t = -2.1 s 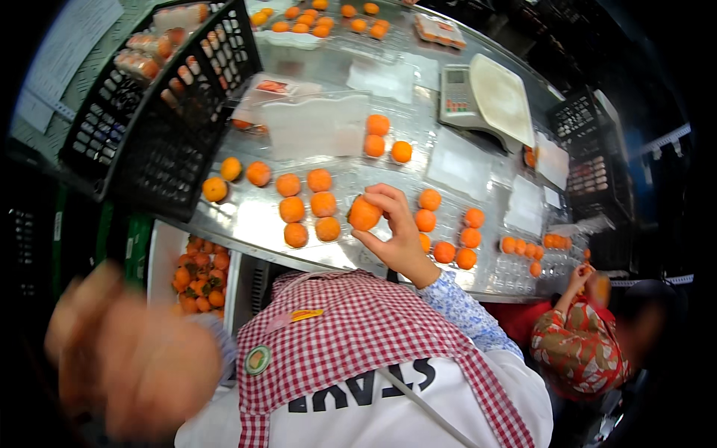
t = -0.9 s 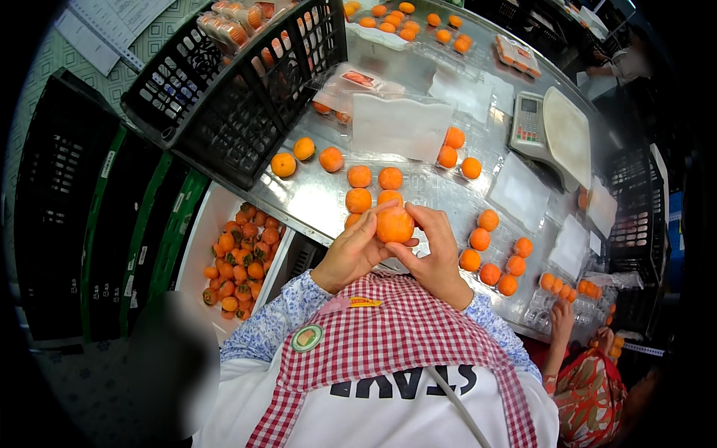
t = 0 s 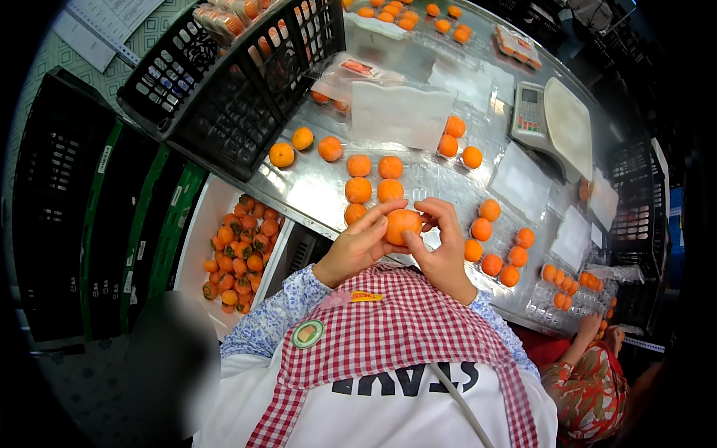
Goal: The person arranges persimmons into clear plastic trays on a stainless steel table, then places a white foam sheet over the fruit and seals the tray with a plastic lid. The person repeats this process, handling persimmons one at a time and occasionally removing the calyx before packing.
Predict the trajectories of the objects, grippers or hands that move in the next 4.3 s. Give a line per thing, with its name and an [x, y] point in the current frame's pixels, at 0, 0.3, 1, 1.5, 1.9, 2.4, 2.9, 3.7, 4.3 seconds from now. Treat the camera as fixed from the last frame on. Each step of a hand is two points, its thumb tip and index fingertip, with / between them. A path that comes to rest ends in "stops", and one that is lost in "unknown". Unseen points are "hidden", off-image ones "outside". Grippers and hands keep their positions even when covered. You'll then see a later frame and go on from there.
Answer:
orange persimmon: [403, 227] [404, 231] [407, 226] [406, 223] [403, 217] [420, 192] [421, 170] stops
left hand: [384, 217]/[407, 201] [389, 222]/[410, 211] [392, 216]/[412, 204] [387, 214]/[411, 202] [383, 205]/[408, 198] [385, 201]/[395, 195] [334, 189]/[348, 187] stops
right hand: [409, 233]/[418, 208] [426, 215]/[423, 210] [407, 231]/[418, 209] [442, 204]/[435, 209] [414, 231]/[429, 213] [416, 214]/[424, 177] [423, 188]/[422, 158] [395, 167]/[397, 162] [385, 174]/[384, 167]

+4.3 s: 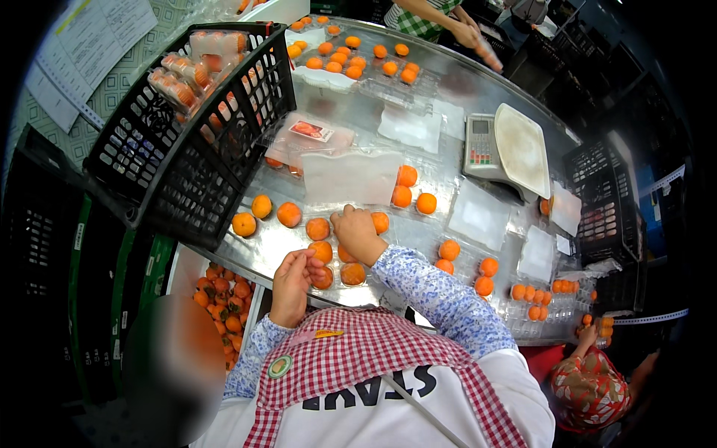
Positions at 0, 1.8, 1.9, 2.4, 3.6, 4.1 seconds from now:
orange persimmon: hidden [356, 262] [358, 261] [357, 269] [396, 255] [395, 245]
left hand: [301, 255]/[313, 252] [335, 253]/[351, 244] [333, 253]/[350, 245] [338, 257]/[360, 254] [286, 222]/[299, 218] [298, 239]/[308, 236]
right hand: [344, 231]/[342, 224] [360, 286]/[353, 237] [363, 286]/[355, 239] [363, 295]/[355, 247] [392, 271]/[397, 241] [392, 258]/[396, 232]

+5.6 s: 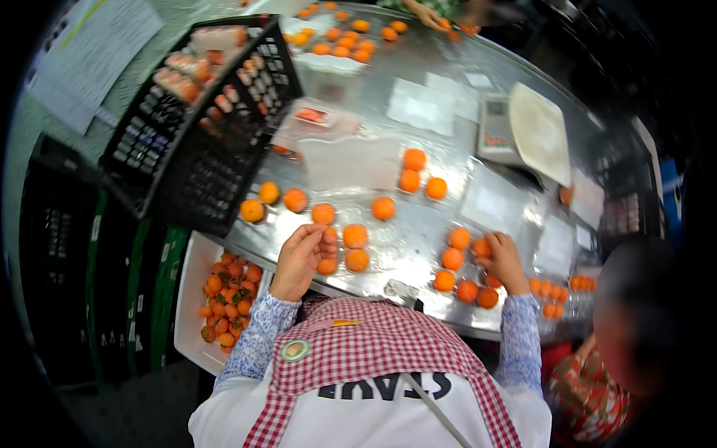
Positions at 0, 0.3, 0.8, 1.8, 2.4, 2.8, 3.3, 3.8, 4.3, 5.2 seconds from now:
labeled clamshell pack of persimmons: [314, 128] [314, 128] [317, 130] [328, 110] [377, 19] [414, 43] [411, 63] [420, 57] [408, 48] [408, 48]
clear clamshell tray with foam-lined lid: [353, 202] [353, 202] [353, 202] [353, 202] [353, 202] [353, 202] [353, 202] [353, 202] [353, 202] [359, 232]
left hand: [316, 233]/[324, 230] [259, 160]/[265, 158] [276, 132]/[283, 147] [306, 127]/[315, 137] [338, 12]/[345, 28] [395, 26]/[392, 34] [392, 52]/[389, 57] [390, 46]/[382, 55] [295, 81]/[301, 79] [296, 211]/[308, 187]
right hand: [479, 261]/[486, 238] [474, 159]/[472, 150] [347, 109]/[360, 115] [332, 86]/[343, 92] outside/[399, 21] [437, 43]/[438, 58] [430, 64]/[429, 74] [454, 85]/[460, 86] [434, 217]/[434, 218] [404, 247]/[414, 222]

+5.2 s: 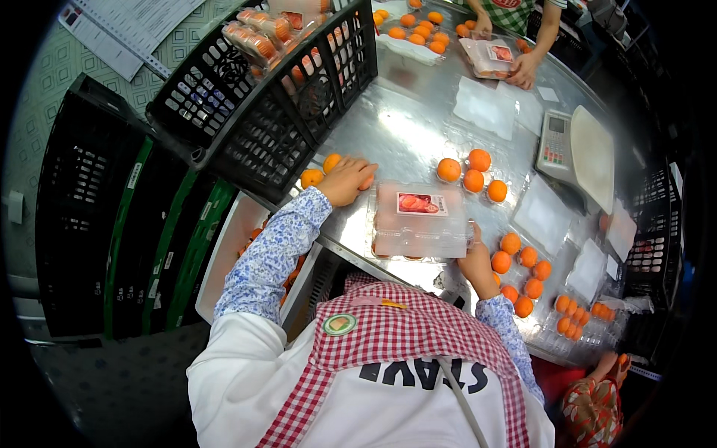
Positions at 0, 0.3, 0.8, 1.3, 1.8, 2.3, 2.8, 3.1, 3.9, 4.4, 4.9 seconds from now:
orange persimmon: [364, 179] [355, 159] [342, 172] [277, 180] [368, 247] [346, 159] [402, 201] [413, 226] [427, 253] [431, 259] [454, 236]
clear clamshell tray with foam-lined lid: [419, 221] [421, 222] [413, 215] [389, 207] [382, 180] [378, 176] stops
left hand: [358, 188]/[374, 166] [363, 173]/[360, 144] [315, 157]/[356, 159] [248, 178]/[287, 160] [365, 242]/[376, 234] [338, 151]/[353, 150] [382, 182]/[416, 194] [397, 206]/[426, 214] [425, 268]/[431, 230] [426, 254]/[437, 238] [446, 235]/[446, 214]
right hand: [457, 244]/[471, 220] [458, 240]/[476, 209] [447, 217]/[455, 189] [429, 187]/[434, 165] [402, 134]/[420, 114] [413, 139]/[426, 121] [438, 213]/[447, 188] [416, 258]/[434, 206] [451, 238]/[411, 256] [458, 257]/[458, 232] [452, 257]/[449, 217]

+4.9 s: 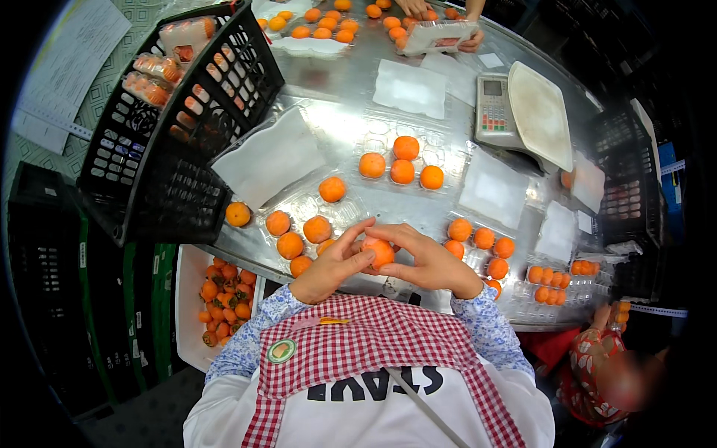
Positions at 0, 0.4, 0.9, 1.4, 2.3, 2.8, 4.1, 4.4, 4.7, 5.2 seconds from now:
orange persimmon: [378, 252] [407, 217] [412, 212] [442, 158] [436, 156] stops
orange persimmon: [326, 248] [326, 248] [326, 248] [326, 248] [326, 248] [326, 248] [337, 267] [337, 274] [331, 274] [347, 276]
left hand: [371, 251]/[373, 222] [394, 220]/[398, 202] [403, 222]/[401, 191] [362, 227]/[371, 218] [334, 226]/[341, 220] [265, 246]/[268, 238] [319, 277]/[326, 251] [338, 301]/[329, 251] [321, 279]/[330, 257] [324, 262]/[360, 277]
right hand: [383, 273]/[371, 230] [413, 236]/[407, 198] [412, 233]/[409, 188] [436, 172]/[440, 143] [432, 160]/[438, 144] [365, 241]/[364, 221] [340, 288]/[340, 250] [343, 293]/[340, 259] [359, 276]/[356, 256] [349, 298]/[342, 256]

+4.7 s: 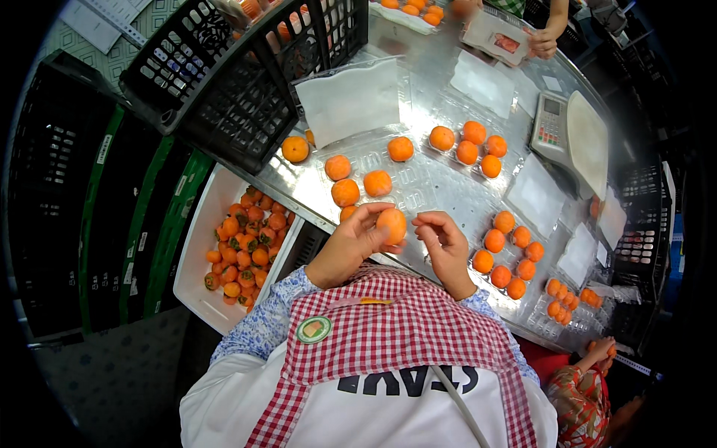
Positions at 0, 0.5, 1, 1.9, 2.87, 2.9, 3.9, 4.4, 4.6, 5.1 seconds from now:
orange persimmon: [391, 226] [403, 233] [406, 233] [399, 227] [404, 232] [404, 232] [410, 236] [418, 238] [437, 254] [482, 274]
left hand: [386, 227]/[394, 210] [387, 212]/[415, 238] [391, 217]/[418, 225] [377, 208]/[414, 221] [386, 210]/[425, 237] [385, 209]/[425, 239] [411, 256]/[419, 212] [417, 250]/[425, 220] [433, 242]/[443, 242] [483, 252]/[485, 279]
right hand: [418, 235]/[419, 214] [405, 255]/[404, 212] [404, 258]/[410, 210] [415, 234]/[416, 218] [407, 258]/[410, 210] [407, 257]/[410, 210] [412, 259]/[422, 213] [420, 255]/[437, 225] [432, 274]/[452, 237] [481, 292]/[500, 261]

